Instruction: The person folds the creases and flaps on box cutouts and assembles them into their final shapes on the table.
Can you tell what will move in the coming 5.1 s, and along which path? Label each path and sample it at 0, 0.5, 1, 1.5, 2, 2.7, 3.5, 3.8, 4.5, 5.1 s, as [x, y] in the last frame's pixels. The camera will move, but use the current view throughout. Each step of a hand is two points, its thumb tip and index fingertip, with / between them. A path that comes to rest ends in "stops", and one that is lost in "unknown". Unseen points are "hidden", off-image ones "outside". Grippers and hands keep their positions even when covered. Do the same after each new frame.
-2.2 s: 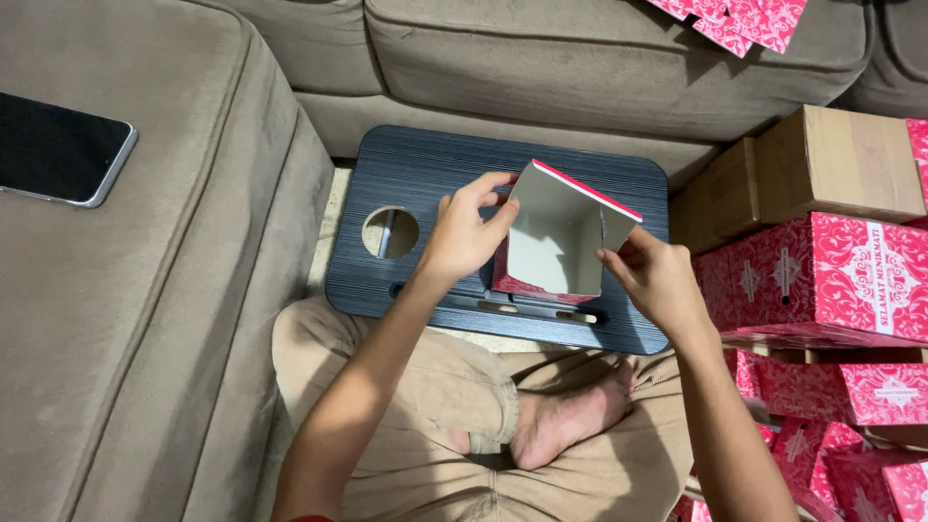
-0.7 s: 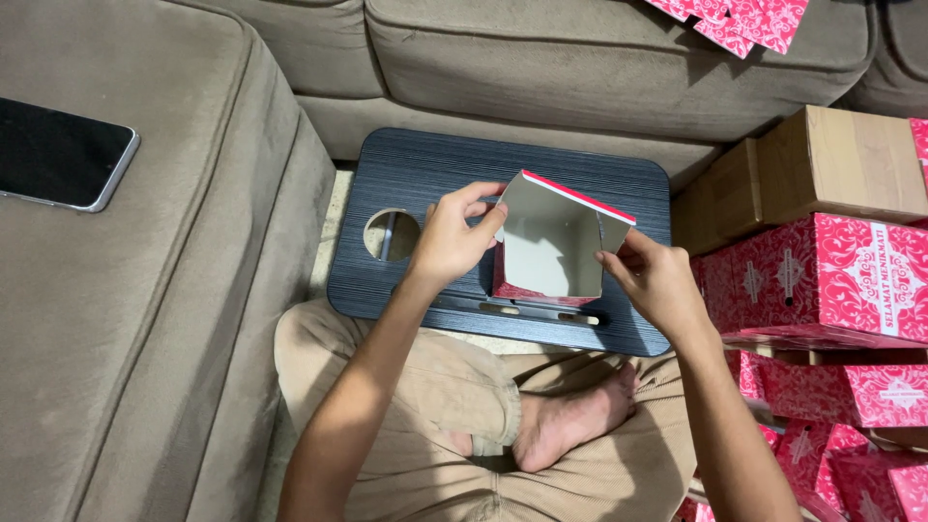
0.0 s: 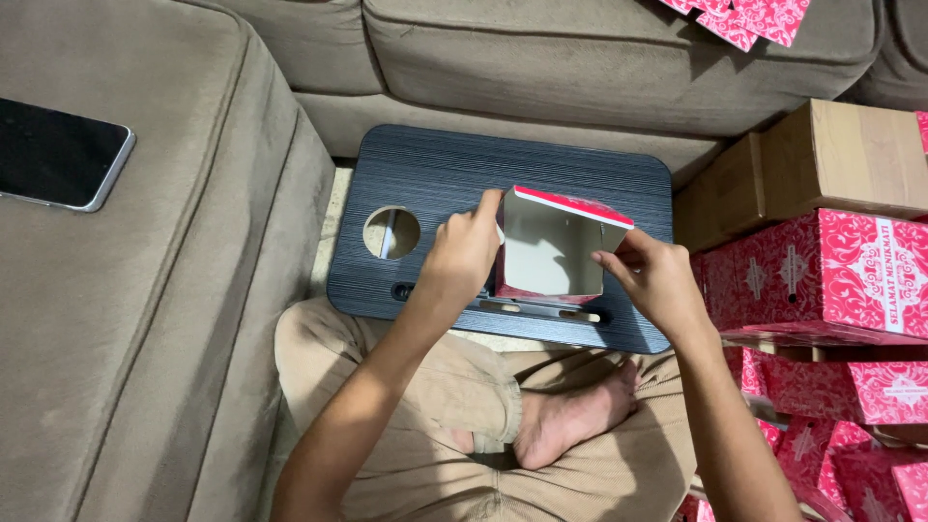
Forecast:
pink patterned box with lid: [557, 245] [562, 248] [554, 240] [548, 243] [550, 243] [547, 254] [549, 256] [545, 256] [541, 251] [535, 251]
left hand: [487, 230]/[497, 200] [504, 239]/[506, 210] [507, 307]/[484, 205] [523, 280]/[539, 254] [523, 287]/[528, 245] [514, 226]/[499, 203] [500, 239]/[501, 211] [503, 231]/[501, 213] [506, 232]/[492, 200] [492, 232]/[488, 205]
right hand: [602, 260]/[610, 254] [601, 259]/[615, 257] [592, 300]/[616, 215] [591, 281]/[581, 256] [590, 284]/[585, 261] [601, 292]/[599, 263] [609, 302]/[600, 252] [602, 299]/[596, 254] [594, 287]/[590, 253] [576, 308]/[580, 255]

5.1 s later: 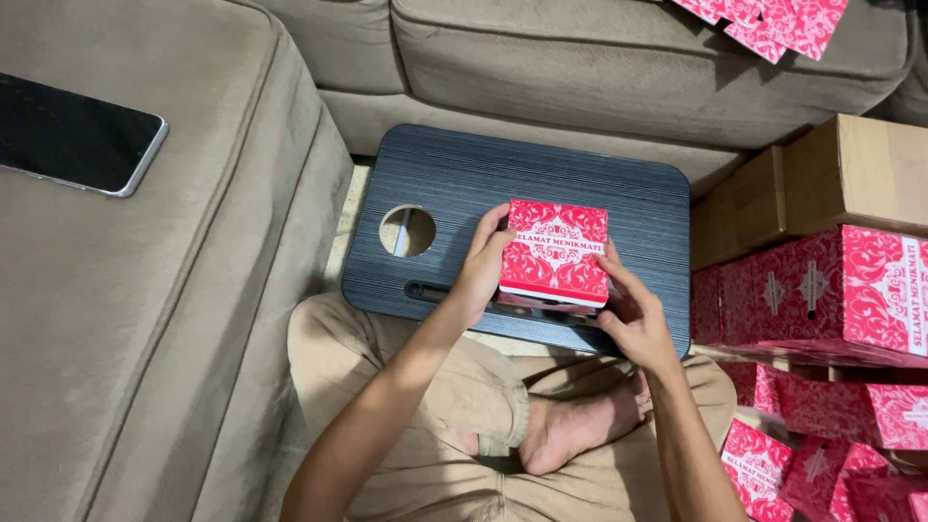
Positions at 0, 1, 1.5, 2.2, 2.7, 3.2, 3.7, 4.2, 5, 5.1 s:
pink patterned box with lid: [555, 254] [557, 245] [565, 239] [568, 240] [567, 259] [564, 290] [582, 275] [576, 283] [564, 249] [558, 250]
left hand: [514, 233]/[510, 205] [519, 223]/[517, 193] [534, 278]/[539, 236] [538, 287]/[515, 215] [537, 308]/[516, 211] [554, 314]/[534, 242] [591, 350]/[579, 269] [591, 351]/[581, 272] [518, 227]/[507, 181] [507, 240]/[497, 187]
right hand: [594, 312]/[600, 259] [590, 299]/[599, 253] [594, 291]/[601, 258] [608, 278]/[613, 259] [623, 288]/[631, 276] [660, 309]/[657, 294] [597, 325]/[601, 285] [596, 320]/[589, 291] [621, 290]/[634, 242] [614, 285]/[628, 245]

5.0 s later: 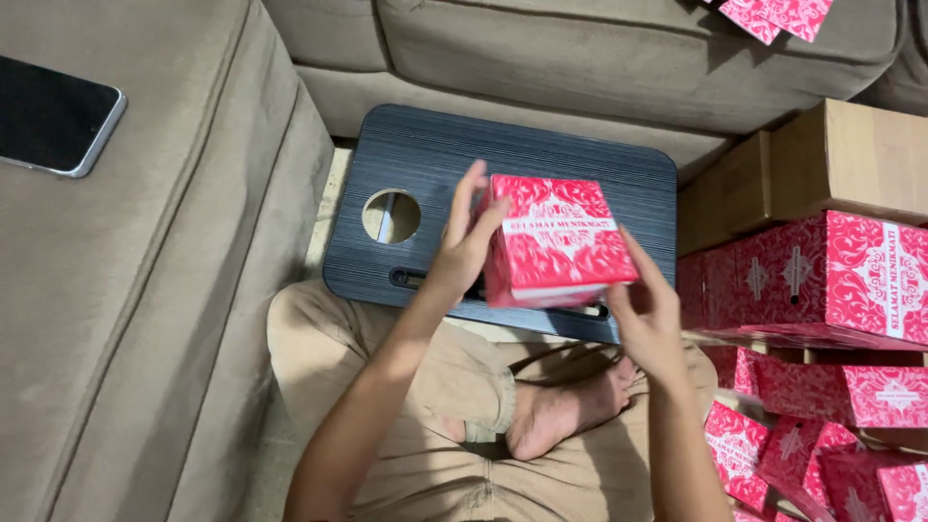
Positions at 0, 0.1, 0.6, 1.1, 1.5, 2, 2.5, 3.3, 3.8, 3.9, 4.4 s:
pink patterned box with lid: [555, 239] [549, 241] [557, 228] [545, 234] [543, 247] [545, 244] [544, 240] [582, 273] hidden hidden hidden
left hand: [509, 217]/[497, 168] [497, 230]/[487, 174] [530, 282]/[531, 230] [524, 289]/[512, 234] [513, 298]/[510, 251] [514, 292]/[511, 243] [514, 289]/[511, 237] [536, 286]/[526, 236] [553, 416]/[557, 381] [543, 409]/[541, 386] [532, 400]/[534, 401]
right hand: [613, 281]/[626, 232] [606, 276]/[620, 235] [581, 274]/[606, 241] [570, 287]/[593, 254] [567, 303]/[589, 271] [590, 298]/[586, 272] [587, 301]/[584, 273] [631, 296]/[649, 258] [656, 403]/[646, 388] [657, 367]/[643, 353] [705, 338]/[711, 336]

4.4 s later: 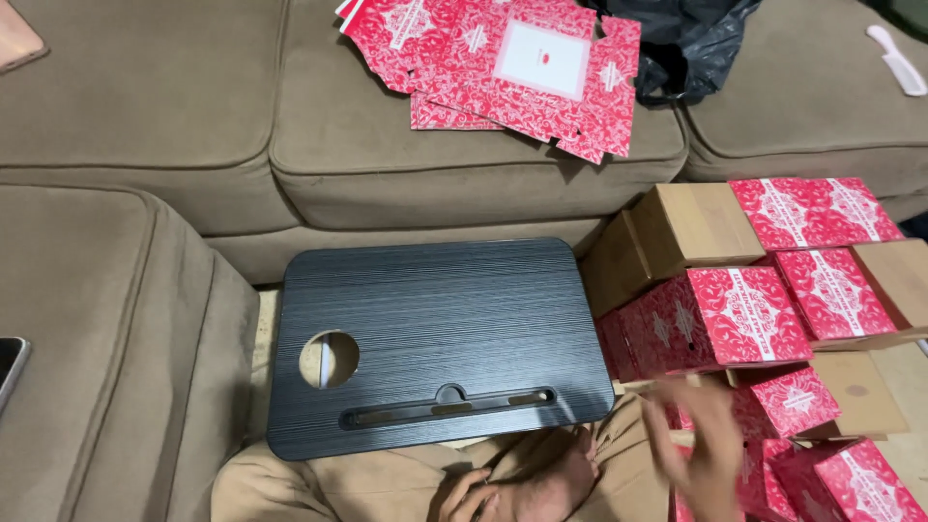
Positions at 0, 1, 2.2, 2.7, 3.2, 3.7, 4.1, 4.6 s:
flat pink and white box cutout: [515, 61] [581, 6] [446, 322] [439, 327] [435, 335] [444, 327] [451, 319] [440, 331]
left hand: [495, 494]/[498, 493] [510, 496]/[511, 494] [500, 354]/[486, 324] [516, 348]/[512, 313] [499, 328]/[495, 291] [459, 347]/[453, 312] [474, 374]/[466, 343] [415, 369]/[416, 334]
right hand: [627, 386]/[632, 383] [726, 11]/[722, 14] [544, 310]/[563, 306] [536, 306]/[529, 281] [503, 328]/[508, 292] [577, 294]/[562, 273] [493, 328]/[485, 291] [451, 351]/[472, 295]

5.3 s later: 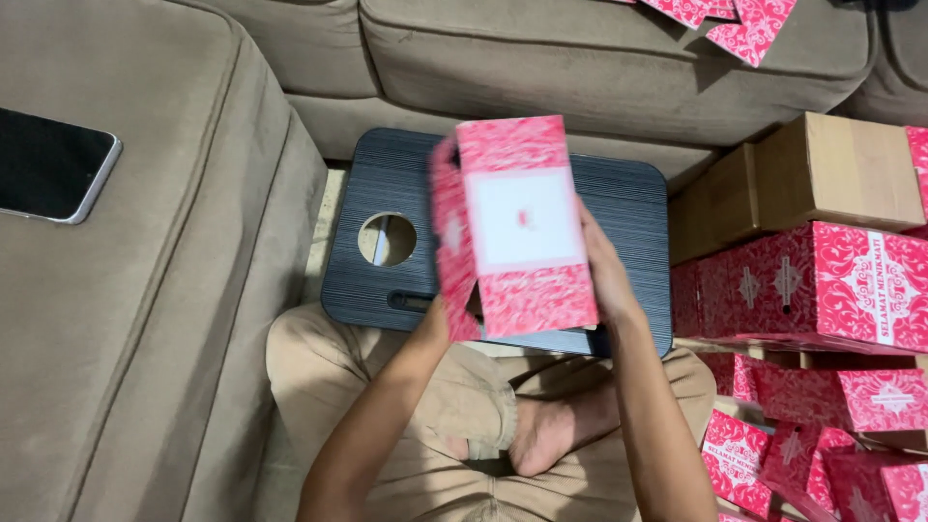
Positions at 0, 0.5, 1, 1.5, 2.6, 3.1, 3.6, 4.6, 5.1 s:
flat pink and white box cutout: [515, 232] [469, 248] [484, 219] [468, 249] [459, 255] [455, 254] [454, 260] [454, 261] [459, 239]
left hand: [512, 237]/[455, 192] [512, 242]/[483, 190] [528, 252]/[523, 200] [504, 263]/[493, 226] [499, 232]/[538, 173] [531, 256]/[522, 235] [528, 257]/[542, 222] [525, 238]/[524, 210] [534, 186]/[516, 161]
right hand: [580, 229]/[565, 195] [513, 256]/[533, 216] [541, 250]/[537, 209] [599, 300]/[581, 280] [580, 233]/[578, 223] [566, 254]/[567, 243] [543, 259]/[544, 225] [618, 256]/[613, 229] [577, 331]/[560, 295]

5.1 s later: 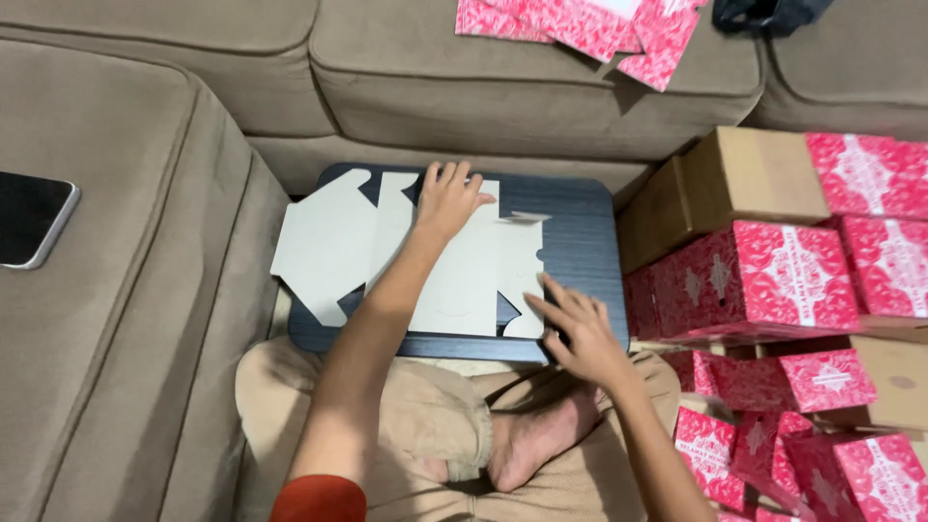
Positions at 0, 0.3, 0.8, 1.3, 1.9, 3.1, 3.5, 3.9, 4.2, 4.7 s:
flat pink and white box cutout: [428, 255] [428, 262] [423, 258] [425, 259] [420, 254] [452, 256] [453, 288] stops
left hand: [495, 202]/[476, 180] [475, 304]/[476, 259] [452, 316]/[449, 306] [473, 263]/[481, 243] [484, 277]/[497, 250] [440, 288]/[437, 262] [413, 384]/[418, 336] [414, 380]/[423, 348] [415, 335]/[416, 323] [431, 289]/[407, 268]
right hand: [544, 333]/[525, 300] [542, 330]/[530, 306] [544, 308]/[544, 302] [537, 290]/[565, 234] [506, 271]/[516, 233] [544, 302]/[548, 269] [555, 340]/[527, 338] [453, 269]/[461, 244] [447, 268]/[457, 243] [452, 266]/[436, 261]

